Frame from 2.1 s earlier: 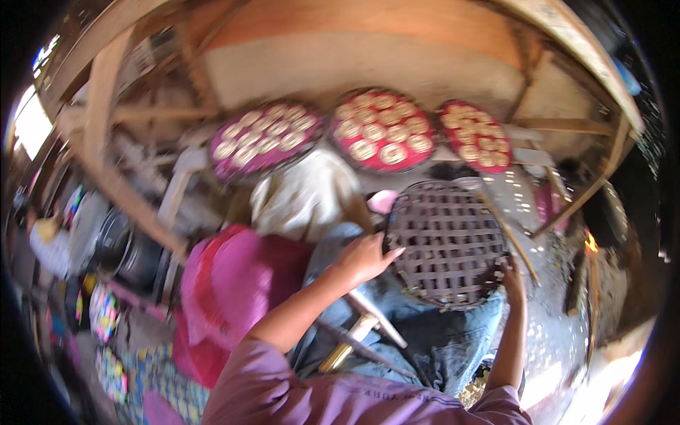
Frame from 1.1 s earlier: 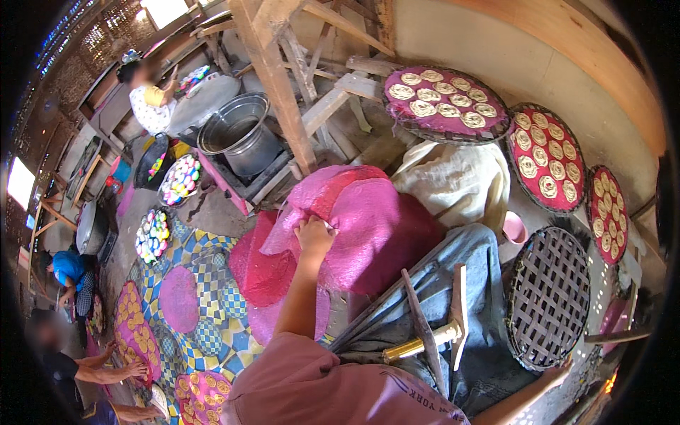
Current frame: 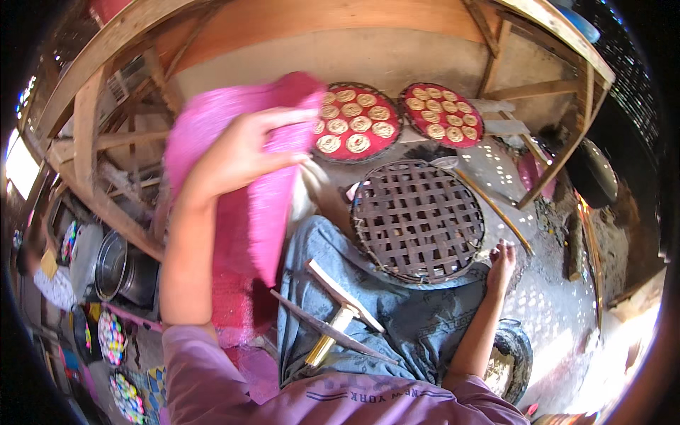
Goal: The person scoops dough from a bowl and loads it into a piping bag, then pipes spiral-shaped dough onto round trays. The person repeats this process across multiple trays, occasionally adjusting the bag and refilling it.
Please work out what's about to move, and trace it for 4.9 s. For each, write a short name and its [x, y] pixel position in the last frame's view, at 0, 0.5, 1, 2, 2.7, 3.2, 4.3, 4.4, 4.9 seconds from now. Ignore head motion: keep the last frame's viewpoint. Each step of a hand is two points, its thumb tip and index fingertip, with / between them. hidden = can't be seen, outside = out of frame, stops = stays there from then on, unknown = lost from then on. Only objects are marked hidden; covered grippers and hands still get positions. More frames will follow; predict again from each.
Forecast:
round pink mesh liner: [255, 165] [443, 168] [423, 219] stops
brass press barrel with dark wooden handle: [331, 333] [331, 333] [331, 333] [336, 333] [332, 315] [405, 205] [394, 164] [397, 165] [397, 153]
press plunger with light wooden handle: [346, 301] [346, 301] [346, 301] [346, 301] [364, 302] [454, 175] [403, 144] [406, 145] [406, 134]
left hand: [295, 160]/[307, 118] [404, 135]/[399, 98] [365, 209]/[364, 182] [273, 293]/[272, 291] [248, 226]/[263, 251] [327, 73]/[383, 74] [316, 96]/[332, 93] [319, 98]/[334, 95] [331, 89]/[344, 90]
right hand: [504, 241]/[502, 243] [500, 246]/[498, 248] [496, 241]/[493, 243] [526, 243]/[519, 238] [404, 350]/[373, 337] [494, 205]/[431, 243] [431, 149]/[423, 175] [433, 151]/[427, 176] [435, 141]/[424, 162]

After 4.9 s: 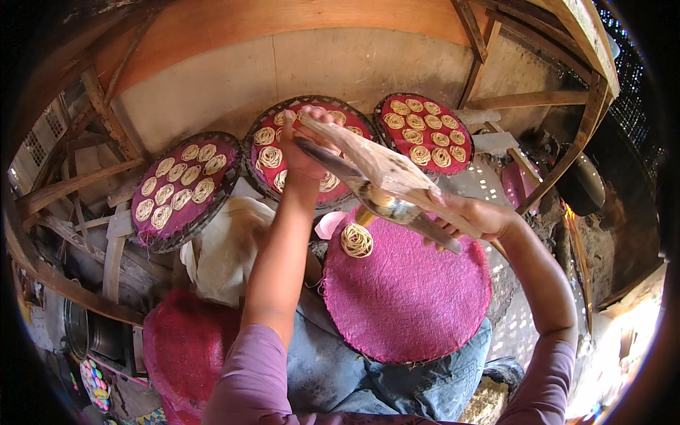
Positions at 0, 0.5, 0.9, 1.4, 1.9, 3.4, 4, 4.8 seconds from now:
brass press barrel with dark wooden handle: [380, 201] [410, 198] [414, 203] [422, 196] [443, 195] [460, 212] [450, 222] [437, 237]
press plunger with light wooden handle: [390, 170] [413, 170] [415, 176] [425, 170] [445, 172] [461, 190] [454, 199] [441, 217]
left hand: [289, 114]/[306, 116] [305, 116]/[329, 120] [310, 125]/[331, 129] [339, 114]/[352, 118] [353, 115]/[372, 121] [384, 123]/[400, 133] [382, 125]/[391, 137] [364, 148]/[368, 158]
right hand: [435, 193]/[415, 212] [452, 184]/[447, 210] [458, 187]/[453, 217] [469, 184]/[458, 221] [483, 184]/[482, 222] [507, 207]/[503, 246] [501, 214]/[489, 247] [484, 228]/[485, 263]

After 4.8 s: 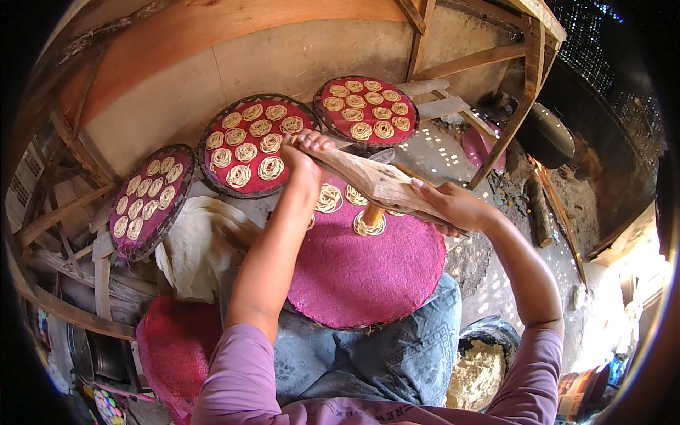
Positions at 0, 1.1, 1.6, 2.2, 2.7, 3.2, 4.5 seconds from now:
brass press barrel with dark wooden handle: [378, 203] [433, 377] [455, 336] [548, 284] [536, 293] [506, 344] [514, 346]
press plunger with light wooden handle: [384, 184] [425, 378] [531, 392] [520, 354] [511, 344] [509, 286] [509, 294]
metal spoon: hidden hidden outside [456, 401] [451, 371] [495, 413] [531, 404]
left hand: [295, 132]/[298, 141] [436, 380]/[435, 372] [461, 352]/[467, 349] [543, 311]/[545, 299] [531, 326]/[546, 299] [514, 332]/[518, 330] [518, 348]/[524, 337]
right hand: [416, 183]/[431, 220] [473, 347]/[445, 334] [578, 353]/[580, 344] [438, 403]/[441, 404] [433, 379]/[433, 377] outside outside/[520, 408]

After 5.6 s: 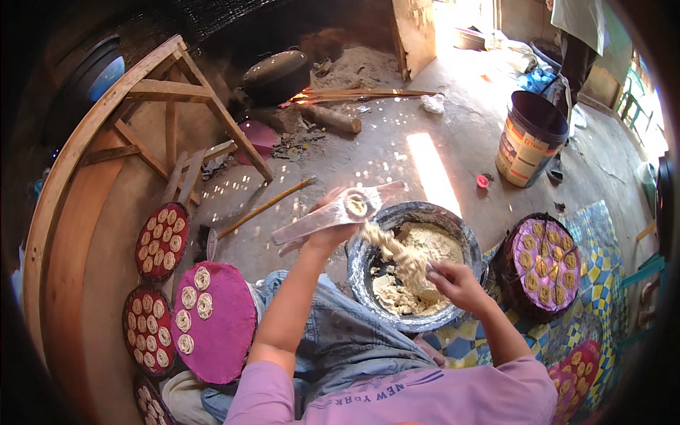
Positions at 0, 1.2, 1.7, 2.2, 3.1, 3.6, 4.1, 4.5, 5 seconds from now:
brass press barrel with dark wooden handle: [353, 206] [262, 349] [256, 386] [181, 348] [179, 348] [169, 336] [172, 319] [179, 317] [176, 339]
press plunger with light wooden handle: [301, 238] [228, 327] [221, 332] [160, 325] [161, 331] [153, 320] [159, 304] [166, 302] [163, 322]
metal spoon: [416, 265] [420, 326] stops
left hand: [364, 211]/[356, 195] [286, 352]/[275, 336] [162, 405]/[154, 355] [135, 356]/[130, 335] [140, 363]/[134, 350] [125, 351]/[123, 340] [134, 337]/[131, 325] [140, 335]/[139, 326] [130, 349]/[129, 338]
right hand: [432, 279]/[426, 271] [269, 352]/[226, 303] [252, 335]/[287, 385] [164, 316]/[199, 328] [166, 321]/[192, 328] [163, 308]/[192, 314] [159, 297]/[191, 300] [165, 295]/[198, 298] [172, 308]/[202, 321]

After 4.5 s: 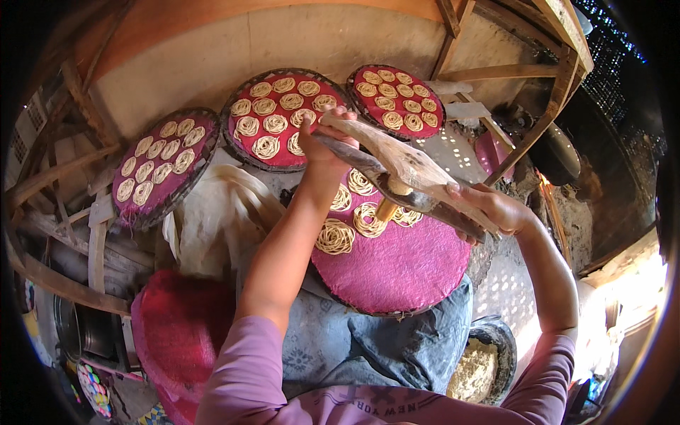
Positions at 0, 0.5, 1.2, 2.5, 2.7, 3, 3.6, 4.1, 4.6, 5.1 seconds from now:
brass press barrel with dark wooden handle: [397, 191] [382, 207] [378, 240] [411, 222] [410, 235] [411, 225] [447, 265] [450, 273] [461, 263] [463, 257]
press plunger with light wooden handle: [412, 167] [402, 179] [390, 213] [422, 199] [422, 215] [422, 206] [459, 243] [462, 254] [475, 247] [477, 241]
left hand: [301, 113]/[324, 112] [286, 107]/[311, 105] [270, 137]/[292, 138] [316, 131]/[335, 133] [325, 147]/[335, 150] [334, 128]/[347, 140] [366, 163]/[378, 174] [382, 176]/[382, 183] [444, 218]/[442, 228] [441, 244]/[424, 240]
right hand: [452, 182]/[449, 221] [453, 207]/[431, 242] [440, 236]/[447, 283] [463, 213]/[467, 249] [463, 228]/[468, 265] [459, 226]/[452, 248] [500, 253]/[499, 296] [498, 262]/[493, 293] [508, 268]/[495, 295] [507, 264]/[495, 290]

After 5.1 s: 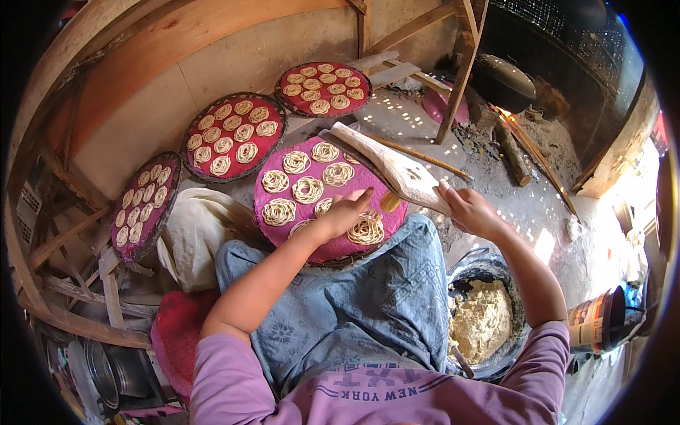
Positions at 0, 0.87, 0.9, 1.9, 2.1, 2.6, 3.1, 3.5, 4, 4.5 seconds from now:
round pink mesh liner: [330, 195] [329, 197] [328, 197] [342, 206] [334, 196] stops
brass press barrel with dark wooden handle: [396, 193] [445, 191] [446, 192] [459, 197] [445, 202] [370, 302] [487, 301] [474, 269] [499, 189] [520, 223]
press plunger with light wooden handle: [405, 175] [463, 176] [464, 177] [478, 182] [462, 183] [388, 296] [530, 284] [524, 320] [501, 265] [474, 294]
metal spoon: [461, 360] [461, 360] [461, 360] [461, 360] [461, 360] [461, 360] [461, 360] [461, 360] [464, 349] [531, 317]
left hand: [372, 189]/[368, 195] [345, 269]/[342, 267] [341, 270]/[337, 267] [266, 204]/[271, 194] [258, 177]/[257, 177] [401, 325]/[417, 304] [478, 329]/[485, 321] [489, 289]/[491, 271] [511, 181]/[507, 193] [526, 213]/[521, 235]
right hand: [440, 185]/[448, 216] [486, 211]/[462, 239] [485, 212]/[461, 241] [494, 222]/[468, 244] [484, 227]/[461, 249] [429, 287]/[422, 294] [522, 265]/[532, 243] [562, 333]/[557, 328] [461, 361]/[460, 363] [523, 336]/[522, 317]

